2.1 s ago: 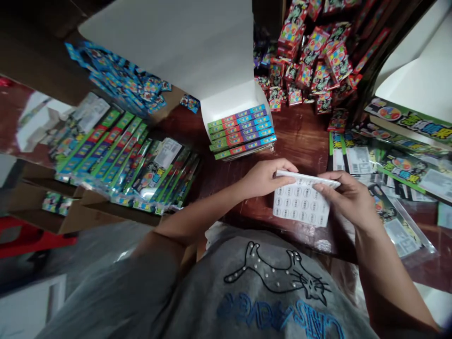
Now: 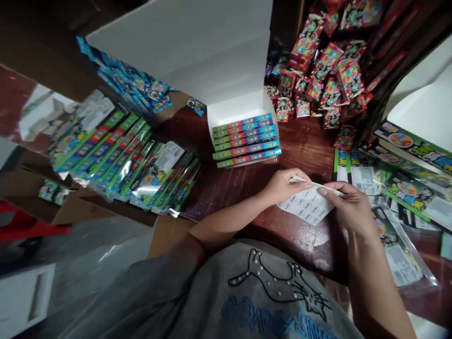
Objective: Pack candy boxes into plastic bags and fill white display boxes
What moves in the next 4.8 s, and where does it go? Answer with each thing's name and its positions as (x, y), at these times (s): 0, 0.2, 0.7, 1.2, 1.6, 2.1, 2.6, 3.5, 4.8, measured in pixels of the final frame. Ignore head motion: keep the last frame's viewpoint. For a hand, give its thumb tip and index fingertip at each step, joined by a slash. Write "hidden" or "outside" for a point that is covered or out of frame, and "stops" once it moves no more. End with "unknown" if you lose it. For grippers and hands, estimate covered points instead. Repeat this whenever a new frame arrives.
multicolored candy box in clear bag: hidden hidden hidden (238, 121) (244, 128) (245, 121) (249, 122) (255, 224) (245, 235)
left hand: (315, 187)/(309, 185) (311, 183)/(304, 183) (229, 161)/(237, 150) (234, 162)/(233, 151) (230, 110)/(232, 119) (248, 108)/(245, 116) (245, 113)/(244, 114) (267, 249)/(295, 212) (243, 268)/(266, 231)
right hand: (320, 191)/(324, 188) (316, 186)/(321, 187) (283, 141)/(282, 132) (249, 124)/(249, 124) (250, 126)/(245, 124) (256, 130)/(248, 118) (265, 139)/(255, 128) (292, 238)/(279, 225) (276, 247)/(279, 233)

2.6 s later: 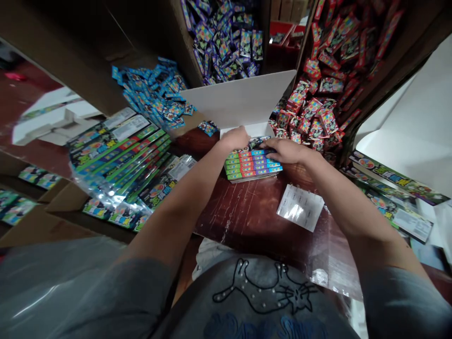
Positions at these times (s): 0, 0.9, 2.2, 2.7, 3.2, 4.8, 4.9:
multicolored candy box in clear bag: (254, 144) (271, 220) (256, 238) (256, 240) (260, 224) (243, 228) (242, 227)
left hand: (251, 137)/(249, 137) (282, 240)/(300, 212) (255, 269)/(274, 234) (259, 261)/(273, 236) (268, 230)/(265, 205) (250, 234)/(243, 222) (250, 229)/(240, 218)
right hand: (268, 157)/(260, 148) (302, 229)/(294, 215) (286, 244)/(288, 231) (274, 232)/(273, 225) (276, 237)/(276, 218) (263, 257)/(270, 255) (262, 260)/(270, 259)

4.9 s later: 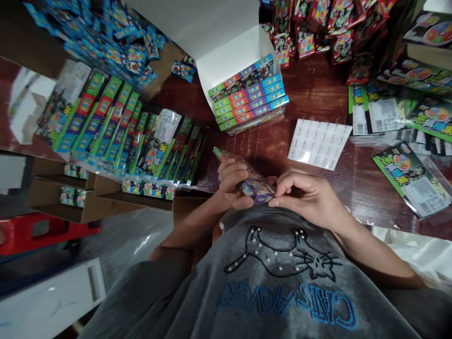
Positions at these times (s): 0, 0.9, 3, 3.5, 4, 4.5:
multicolored candy box in clear bag: (247, 178) (247, 177) (250, 178) (255, 169) (252, 149) (257, 158)
left hand: (259, 180)/(248, 172) (264, 163)/(254, 159) (258, 181)/(245, 177) unknown
right hand: (269, 204)/(278, 202) (270, 202)/(275, 201) (275, 205)/(278, 203) (284, 181)/(285, 185) (277, 171)/(286, 176) (292, 155)/(295, 144)

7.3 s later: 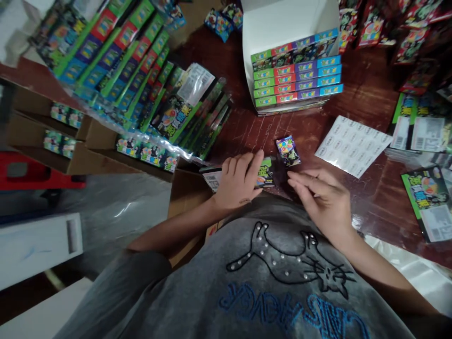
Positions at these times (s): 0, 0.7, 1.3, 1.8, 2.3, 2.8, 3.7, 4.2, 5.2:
multicolored candy box in clear bag: (242, 176) (247, 182) (251, 184) (238, 171) (236, 171) (247, 170) (253, 169) (260, 166) (272, 160)
purple candy packet: (287, 151) (287, 151) (287, 151) (287, 151) (284, 153) (287, 165) (290, 166) hidden hidden
blue candy packet: hidden hidden (280, 183) (304, 148) (300, 153) (303, 170) (305, 168) (300, 161) (304, 146)
left hand: (264, 185)/(265, 155) (268, 184)/(278, 166) (274, 198)/(273, 160) (257, 182)/(250, 144) (257, 182)/(252, 147) (265, 184)/(268, 145) (268, 188)/(277, 147) (278, 183)/(284, 144) (287, 176)/(288, 133)

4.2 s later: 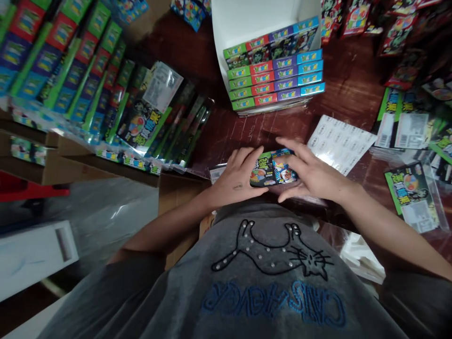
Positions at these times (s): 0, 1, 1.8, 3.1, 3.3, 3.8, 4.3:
multicolored candy box in clear bag: (244, 171) (255, 166) (284, 180) (298, 200) (297, 194) (300, 198) (323, 140)
blue candy packet: (284, 167) (285, 154) hidden hidden hidden hidden hidden
left hand: (264, 187)/(267, 148) (272, 181)/(268, 139) (281, 160)/(274, 146) (307, 165)/(305, 168) (304, 163)/(304, 164) (305, 169)/(310, 166) (295, 188)/(326, 166)
right hand: (278, 197)/(273, 161) (289, 164)/(292, 145) (297, 163)/(305, 147) (288, 165)/(293, 164) (322, 147)/(321, 153) (312, 171)/(320, 159) (390, 81)/(383, 78)

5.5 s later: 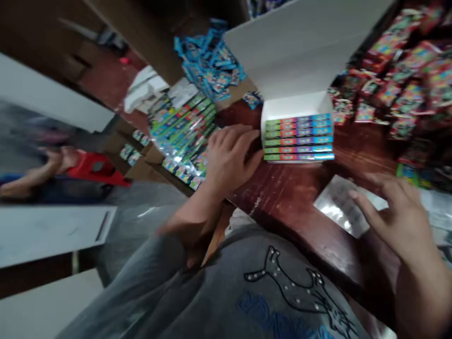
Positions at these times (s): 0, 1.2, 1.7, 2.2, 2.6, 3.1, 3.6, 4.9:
white sticker sheet: (345, 205) (345, 205) (345, 205) (345, 205) (350, 207) (364, 209) (361, 204) (352, 213)
multicolored candy box in clear bag: hidden (275, 220) (281, 233) (288, 230) (307, 231) (317, 231) (328, 235) (306, 225)
left hand: (261, 154)/(256, 132) (274, 203)/(274, 187) (292, 202)/(289, 202) (303, 202)/(299, 202) (325, 215)/(323, 210) (339, 215)/(336, 210) (341, 222)/(343, 213) (299, 224)/(300, 198)
right hand: (343, 194)/(350, 171) (288, 210)/(295, 191) (302, 213)/(305, 212) (314, 221)/(313, 219) (372, 201)/(371, 188) (379, 217)/(376, 219) (350, 222)/(359, 195) (328, 220)/(375, 201)

